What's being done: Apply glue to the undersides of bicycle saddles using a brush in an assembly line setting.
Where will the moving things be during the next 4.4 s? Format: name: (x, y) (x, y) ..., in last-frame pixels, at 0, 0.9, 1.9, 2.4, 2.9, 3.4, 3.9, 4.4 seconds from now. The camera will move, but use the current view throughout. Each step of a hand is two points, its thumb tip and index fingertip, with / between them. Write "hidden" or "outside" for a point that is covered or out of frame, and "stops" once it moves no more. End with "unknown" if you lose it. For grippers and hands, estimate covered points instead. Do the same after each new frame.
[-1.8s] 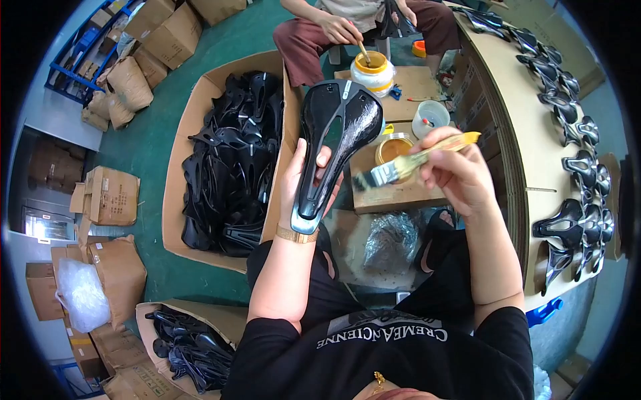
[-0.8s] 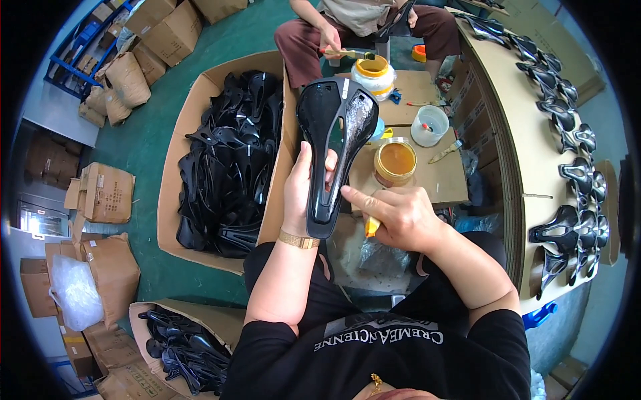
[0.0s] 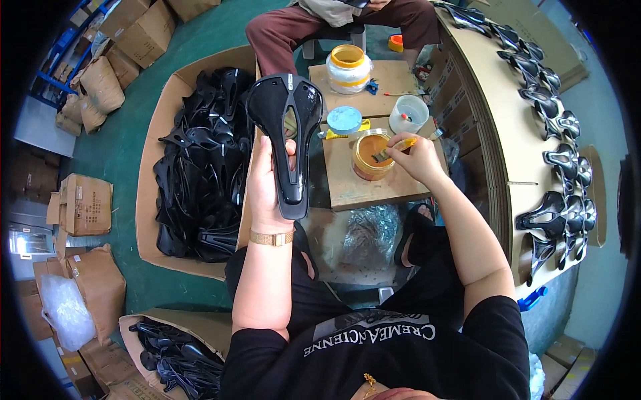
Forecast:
black bicycle saddle shell: (286, 135) (291, 121) (306, 113) (308, 117) (325, 117) (337, 124) (345, 136) (355, 149)
yellow-handled glue brush: (395, 149) (424, 134) (413, 175) (410, 183) (412, 176) (412, 177) (395, 196) (373, 199)
left hand: (260, 137)/(287, 145) (270, 129)/(290, 128) (289, 125)/(317, 131) (295, 126)/(325, 138) (308, 128)/(341, 140) (317, 131)/(345, 145) (320, 136)/(339, 154) (329, 144)/(353, 151)
right hand: (388, 152)/(392, 147) (439, 129)/(435, 136) (406, 180)/(409, 164) (403, 189)/(406, 172) (400, 182)/(401, 165) (401, 176)/(403, 161) (392, 209)/(386, 189) (374, 212)/(366, 200)

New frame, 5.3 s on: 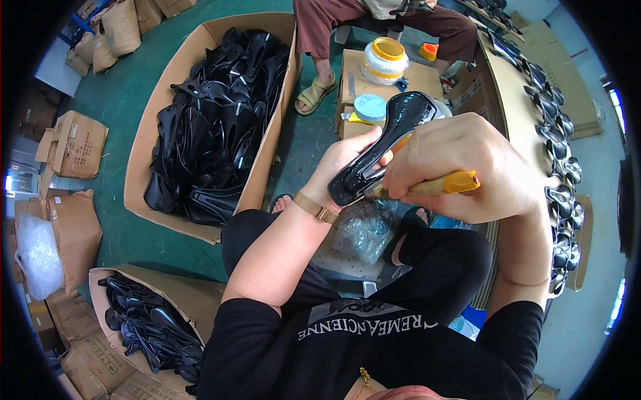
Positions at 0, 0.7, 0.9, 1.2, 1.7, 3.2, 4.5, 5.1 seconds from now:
black bicycle saddle shell: (389, 142) (390, 141) (389, 138) (387, 139) (398, 158) (395, 121) (388, 100) (383, 93)
yellow-handled glue brush: (419, 187) (428, 191) (406, 223) (411, 213) (436, 160) (508, 121) (380, 186) (436, 146)
left hand: (374, 127)/(394, 141) (370, 127)/(389, 139) (368, 125)/(387, 136) (368, 126)/(390, 136) (389, 137)/(407, 150) (354, 117)/(370, 136) (342, 103)/(368, 98) (325, 99)/(353, 89)
right hand: (417, 194)/(408, 187) (420, 206)/(431, 195) (406, 222)/(412, 223) (411, 212)/(412, 214) (441, 172)/(447, 149) (533, 146)/(526, 135) (348, 201)/(357, 199) (419, 133)/(411, 147)

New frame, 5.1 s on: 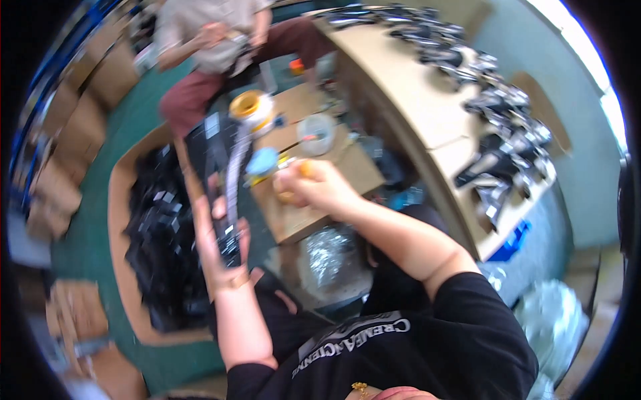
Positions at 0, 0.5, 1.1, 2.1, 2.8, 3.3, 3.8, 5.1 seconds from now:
black bicycle saddle shell: (222, 175) (237, 176) (305, 116) (459, 137) stops
yellow-handled glue brush: (302, 172) (350, 155) (365, 155) (396, 147) (356, 96) (349, 103) (339, 113) (327, 154)
black bicycle saddle shell: hidden hidden hidden hidden hidden hidden (162, 293) (207, 192)
left hand: (200, 202)/(215, 178) (205, 196)/(228, 176) (223, 194)/(236, 181) (221, 198)/(231, 184) (164, 259)/(168, 253) (178, 286)/(172, 303) (166, 306)/(164, 304) (186, 213)/(199, 186)
right hand: (279, 175)/(284, 189) (325, 136)/(313, 141) (360, 118)/(356, 127) (420, 130)/(413, 126) (390, 88)/(365, 84) (380, 85)/(357, 85) (377, 93)/(352, 92) (322, 147)/(321, 150)

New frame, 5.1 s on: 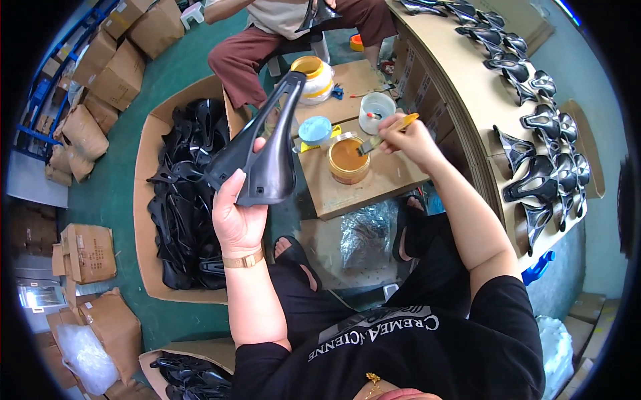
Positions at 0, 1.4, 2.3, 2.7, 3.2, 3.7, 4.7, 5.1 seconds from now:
yellow-handled glue brush: (387, 134) (401, 107) (357, 171) (355, 168) (353, 171) (354, 182) (360, 187) (363, 151)
black bicycle saddle shell: (260, 150) (258, 147) (285, 151) (281, 152) (290, 152) (297, 160) (317, 173) (318, 184)
left hand: (234, 170)/(251, 142) (228, 163)/(257, 134) (251, 166)/(281, 137) (248, 172)/(273, 139) (244, 171)/(286, 136) (229, 169)/(282, 136) (248, 156)/(312, 137) (266, 161)/(317, 150)
right hand: (384, 126)/(381, 129) (419, 110)/(414, 98) (362, 172)/(360, 158) (357, 171)/(355, 155) (356, 182)/(350, 164) (362, 187)/(353, 176) (365, 190)/(354, 176) (369, 160)/(366, 141)

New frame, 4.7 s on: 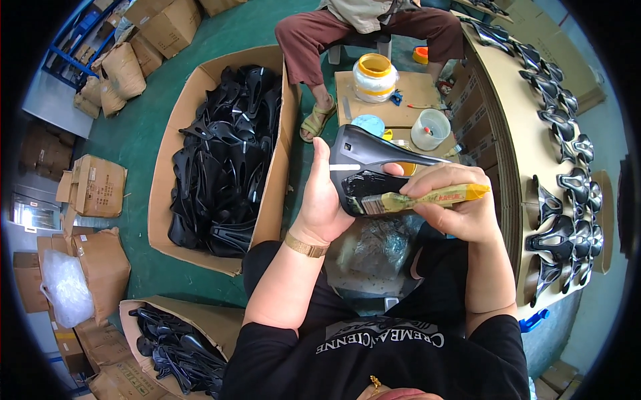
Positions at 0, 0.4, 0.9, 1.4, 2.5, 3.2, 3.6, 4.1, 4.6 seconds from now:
yellow-handled glue brush: (419, 199) (429, 166) (431, 163) (419, 162) (415, 170) (432, 173) (438, 176) (435, 180) (438, 194)
black bicycle saddle shell: (376, 172) (372, 183) (366, 180) (364, 176) (383, 191) (381, 194) (379, 193) stops
left hand: (312, 135)/(379, 136) (326, 145)/(380, 150) (319, 148)/(377, 154) (318, 148)/(374, 155) (338, 153)/(390, 159) (345, 154)/(390, 160) (338, 153)/(387, 157) (340, 154)/(388, 158) (333, 152)/(381, 153)
right hand: (422, 203)/(417, 186) (432, 176)/(435, 157) (432, 169)/(437, 154) (415, 172)/(419, 155) (415, 179)/(415, 158) (430, 177)/(431, 158) (434, 173)/(435, 162) (434, 174)/(434, 165) (435, 198)/(433, 187)

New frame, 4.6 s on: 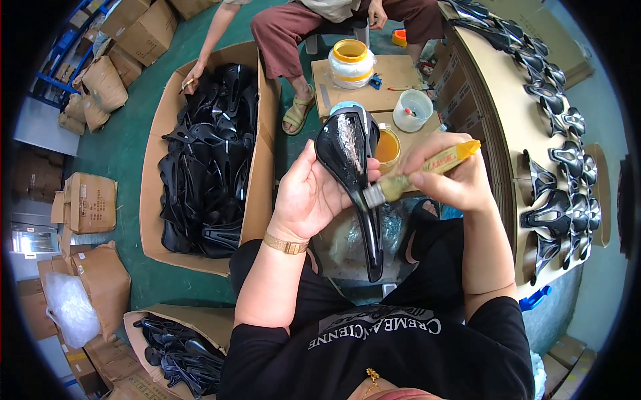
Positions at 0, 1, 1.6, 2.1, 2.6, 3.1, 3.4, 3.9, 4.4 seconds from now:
yellow-handled glue brush: (419, 175) (394, 128) (397, 132) (389, 136) (383, 133) (379, 134) (373, 136) (379, 150) (388, 117)
black bicycle saddle shell: (356, 178) (346, 171) (338, 165) (337, 160) (335, 156) (336, 161) (337, 164) (333, 157) (330, 157)
left hand: (308, 142)/(358, 138) (289, 142)/(336, 131) (287, 140)/(339, 136) (284, 137)/(336, 132) (282, 133)/(333, 126) (284, 134)/(327, 123) (286, 138)/(329, 123) (280, 137)/(317, 125) (278, 139)/(320, 134)
right hand: (416, 180)/(413, 168) (380, 173)/(360, 145) (382, 174)/(365, 145) (382, 177)/(355, 150) (372, 177)/(349, 151) (368, 177)/(344, 153) (363, 180)/(344, 158) (368, 196)/(350, 178) (376, 159)/(359, 126)

